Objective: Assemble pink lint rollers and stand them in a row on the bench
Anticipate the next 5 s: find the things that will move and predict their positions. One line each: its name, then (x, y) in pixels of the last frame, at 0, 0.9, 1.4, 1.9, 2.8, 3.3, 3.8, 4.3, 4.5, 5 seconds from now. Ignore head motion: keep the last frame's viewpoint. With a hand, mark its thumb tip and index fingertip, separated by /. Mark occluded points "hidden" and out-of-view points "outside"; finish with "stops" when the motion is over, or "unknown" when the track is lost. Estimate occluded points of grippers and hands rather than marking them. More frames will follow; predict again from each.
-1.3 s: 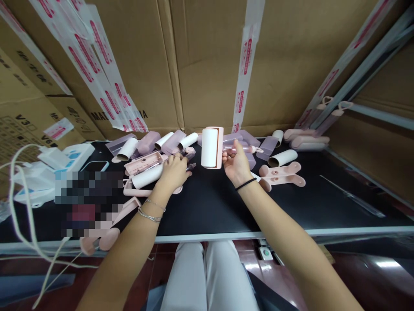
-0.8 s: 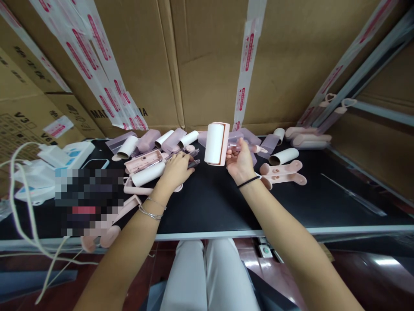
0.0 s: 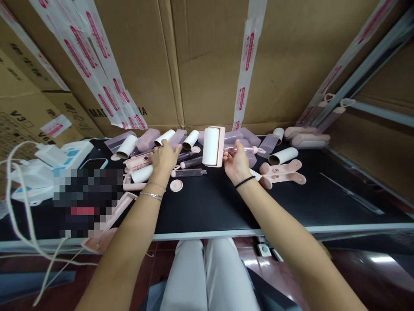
pink lint roller with heart-tipped handle: (221, 148) (218, 142) (220, 143) (214, 146) (292, 148) (320, 148) stops
translucent pink roller cover: (176, 139) (201, 136) (199, 141) (201, 146) (288, 152) (318, 154) stops
white adhesive roll: (278, 136) (278, 136) (278, 136) (278, 136) (278, 136) (278, 136) (281, 132) (289, 98) (242, 119) (229, 161)
left hand: (179, 145)/(167, 143) (196, 146)/(184, 147) (200, 152)/(189, 133) (205, 161)/(190, 142) (205, 160)/(202, 141) (205, 160)/(203, 142) (201, 159)/(201, 142) (193, 159)/(193, 155) (185, 189)/(182, 182) (194, 169)/(194, 171)
right hand: (240, 135)/(234, 148) (233, 135)/(233, 144) (233, 132)/(234, 142) (228, 135)/(231, 142) unknown

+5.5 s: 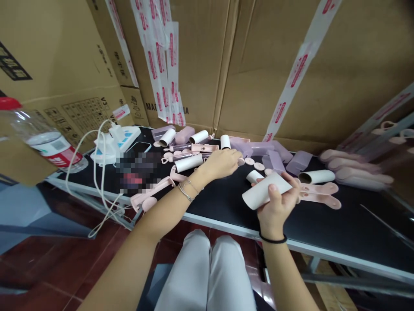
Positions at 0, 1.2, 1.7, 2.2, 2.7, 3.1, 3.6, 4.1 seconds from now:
white adhesive roll: (267, 190) (284, 187) (292, 192) (285, 199) (284, 201) (244, 200) stops
round pink end cap: hidden (259, 190) (267, 198) (271, 206) (264, 207) hidden hidden hidden
round pink end cap: (149, 204) (149, 204) (149, 204) (149, 204) (161, 209) (226, 197) (227, 197) (223, 194)
left hand: (237, 160)/(240, 159) (256, 191)/(268, 180) (263, 195)/(282, 173) (141, 221)/(142, 206) (157, 213)/(163, 208) (222, 191)/(224, 187) (227, 194)/(229, 182) (237, 207)/(226, 178)
right hand: (274, 184)/(287, 176) (296, 183)/(288, 178) (303, 185)/(280, 178) (305, 185)/(279, 180) (298, 185)/(275, 176) (229, 206)/(230, 186) (235, 206)/(236, 187) (243, 211)/(246, 193)

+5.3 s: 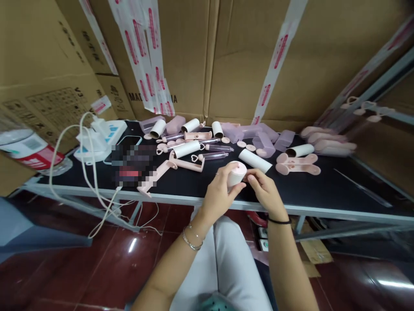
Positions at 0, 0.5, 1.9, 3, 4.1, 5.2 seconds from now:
white adhesive roll: (235, 175) (235, 175) (251, 176) (248, 169) (249, 165) (251, 162)
pink roller frame: (155, 176) (155, 176) (244, 164) (243, 158) (245, 156) (247, 156)
left hand: (242, 186)/(236, 166) (238, 185)/(236, 164) (237, 169)/(238, 164) (237, 159)/(237, 155) (235, 163)/(233, 172) (233, 163)/(233, 171)
right hand: (247, 177)/(242, 176) (233, 185)/(222, 174) (240, 183)/(258, 161) (240, 168)/(251, 147) (256, 154)/(257, 150) (255, 152)/(261, 144)

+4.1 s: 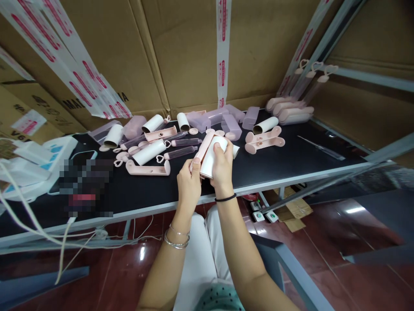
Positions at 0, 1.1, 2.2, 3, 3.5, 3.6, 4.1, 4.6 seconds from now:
white adhesive roll: (213, 156) (214, 153) (138, 194) (173, 171) (178, 173) (181, 171) (172, 112) (183, 123)
pink roller frame: (203, 150) (205, 150) (129, 206) (161, 179) (167, 182) (169, 179) (157, 111) (171, 122)
translucent pink roller cover: (232, 127) (232, 127) (232, 127) (232, 127) (232, 127) (228, 123) (193, 112) (193, 120)
left hand: (197, 159)/(201, 168) (196, 159)/(201, 166) (132, 192)/(132, 182) (174, 166)/(164, 157) (173, 163)/(175, 161) (176, 164)/(174, 160) (167, 101)/(163, 105) (182, 117)/(178, 116)
right hand: (217, 144)/(219, 138) (215, 142)/(221, 132) (171, 166)/(166, 158) (239, 146)/(239, 139) (222, 124)/(230, 123) (222, 127)/(233, 122) (190, 115)/(192, 107) (192, 125)/(194, 114)

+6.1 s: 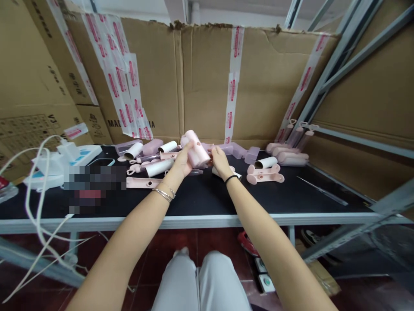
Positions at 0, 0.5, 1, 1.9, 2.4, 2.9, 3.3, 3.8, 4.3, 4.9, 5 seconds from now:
white adhesive roll: (193, 150) (174, 147) (191, 152) (191, 152) (287, 141) (302, 167) hidden hidden hidden hidden hidden
pink roller frame: (198, 147) (176, 141) (200, 150) (203, 149) (294, 135) (305, 162) (299, 163) (303, 163) stops
translucent pink roller cover: (188, 148) (172, 150) (187, 151) (191, 150) (288, 141) (302, 169) (295, 167) (301, 168) stops
clear handle with pink heart loop: hidden hidden (229, 139) (224, 142) (321, 115) (317, 142) (314, 145) stops
round pink end cap: (231, 167) (231, 167) (231, 167) (231, 167) (231, 167) (231, 167) (231, 167) (231, 167) (231, 167) (226, 156) (225, 154)
left hand: (193, 139)/(195, 143) (157, 137)/(174, 136) (193, 140)/(191, 141) (194, 142)/(185, 143) (196, 141)/(192, 140) (193, 143)/(190, 143) (193, 144)/(191, 144) (201, 162)/(209, 158) (193, 168)/(199, 165) (219, 183)/(228, 169) (218, 183)/(223, 171)
right hand: (212, 149)/(207, 151) (201, 167)/(198, 164) (216, 140)/(219, 142) (206, 143)/(212, 147) (299, 125)/(304, 124) (308, 157)/(312, 152) (300, 159)/(293, 156) (261, 167)/(257, 160) (234, 134)/(224, 130) (228, 173)/(226, 168) (227, 168)/(227, 167)

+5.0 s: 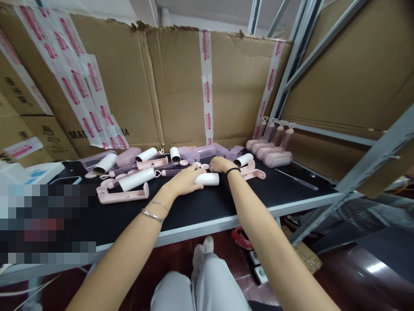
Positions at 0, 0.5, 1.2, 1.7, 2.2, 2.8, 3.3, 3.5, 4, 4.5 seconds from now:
white adhesive roll: (207, 179) (195, 156) (196, 172) (173, 156) (172, 156) (173, 155) (155, 149) (171, 154) (184, 164) (185, 162)
round pink end cap: (206, 156) (200, 146) (197, 160) (160, 153) hidden hidden hidden hidden hidden hidden
round pink end cap: (205, 166) (205, 166) (205, 166) (200, 155) (186, 156) (187, 163) (182, 164) (180, 164) hidden hidden
pink roller frame: (246, 168) (246, 168) (246, 168) (246, 168) (246, 168) (246, 168) (246, 168) (246, 168) (242, 168) (221, 145)
left hand: (203, 186)/(207, 172) (194, 161)/(191, 157) (202, 178)/(200, 157) (175, 149)/(165, 151) (173, 147)/(171, 151) (181, 152)/(156, 142) (168, 147)/(158, 147) (181, 153)/(172, 151) (196, 164)/(188, 156) (197, 164)/(191, 154)
right hand: (211, 169)/(211, 168) (206, 157)/(191, 143) (210, 158)/(205, 150) (198, 155)/(195, 155) (186, 156)/(191, 153) (188, 166)/(182, 156) (187, 176)/(184, 172) (191, 175)/(190, 169) (251, 165)/(244, 163) (221, 151)/(223, 147)

